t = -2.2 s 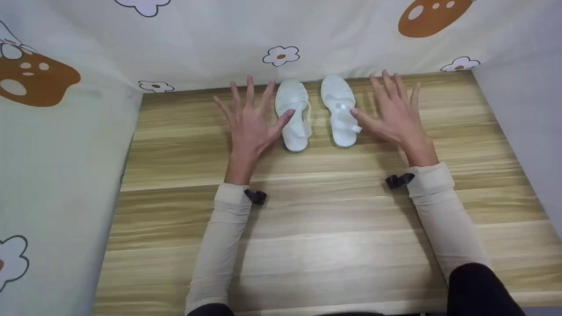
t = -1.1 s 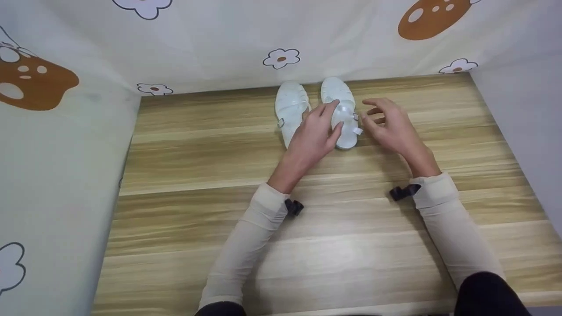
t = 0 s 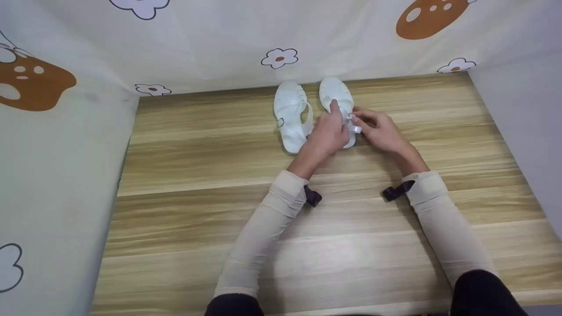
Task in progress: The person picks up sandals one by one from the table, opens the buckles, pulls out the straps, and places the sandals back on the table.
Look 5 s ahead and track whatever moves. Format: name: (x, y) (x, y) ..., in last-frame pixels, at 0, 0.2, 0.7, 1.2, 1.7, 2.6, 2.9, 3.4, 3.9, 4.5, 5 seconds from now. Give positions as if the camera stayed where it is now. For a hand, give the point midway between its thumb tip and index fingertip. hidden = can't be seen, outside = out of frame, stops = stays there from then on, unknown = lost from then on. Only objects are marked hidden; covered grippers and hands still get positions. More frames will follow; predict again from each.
white buckled sandal: (339, 112) (339, 112) (339, 115) (337, 133) (334, 149) stops
left hand: (335, 115) (336, 118) (339, 122) (337, 144) (334, 161) (345, 162) stops
right hand: (347, 120) (347, 121) (348, 125) (348, 148) (347, 164) (357, 163) stops

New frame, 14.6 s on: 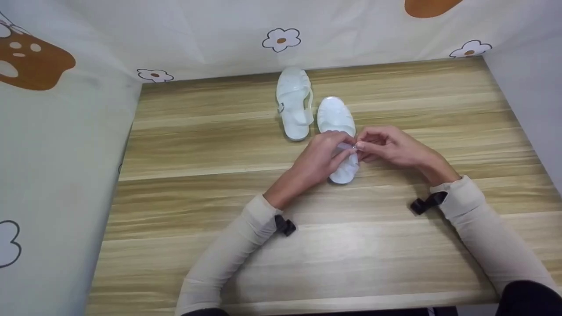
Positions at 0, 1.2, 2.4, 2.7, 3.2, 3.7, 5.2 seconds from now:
white buckled sandal: (338, 139) (339, 139) (339, 139) (339, 140) (339, 139) (340, 139) (351, 98)
left hand: (352, 149) (352, 149) (346, 145) (342, 135) (332, 143) (335, 145) (357, 104)
right hand: (355, 151) (357, 153) (353, 152) (352, 153) (351, 152) (350, 150) (361, 107)

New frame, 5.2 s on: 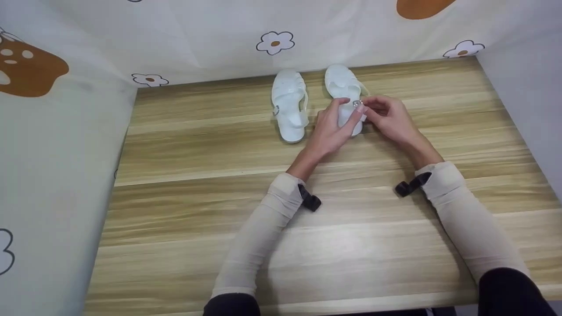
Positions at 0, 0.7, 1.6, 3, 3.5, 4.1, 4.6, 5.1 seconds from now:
white buckled sandal: (290, 106) (290, 106) (290, 106) (292, 106) (300, 112) (312, 130) (316, 138) (316, 138)
left hand: (351, 106) (346, 99) (284, 91) (274, 108) (285, 118) (295, 134) (298, 142) (302, 142)
right hand: (356, 109) (364, 99) (312, 105) (300, 105) (308, 117) (324, 140) (327, 145) (324, 126)

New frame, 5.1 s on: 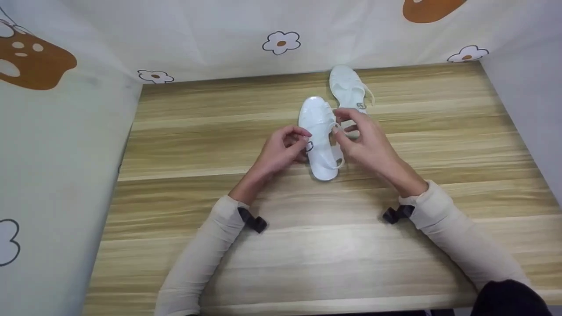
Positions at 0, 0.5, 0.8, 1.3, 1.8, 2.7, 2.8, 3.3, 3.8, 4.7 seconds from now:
left hand: (305, 142) (306, 147) (304, 152) (303, 147) (303, 148) (305, 146) (306, 147) (310, 152) stops
right hand: (328, 126) (309, 150) (310, 150) (310, 151) (309, 151) (311, 152) (311, 151) (312, 151) (315, 150) (316, 148)

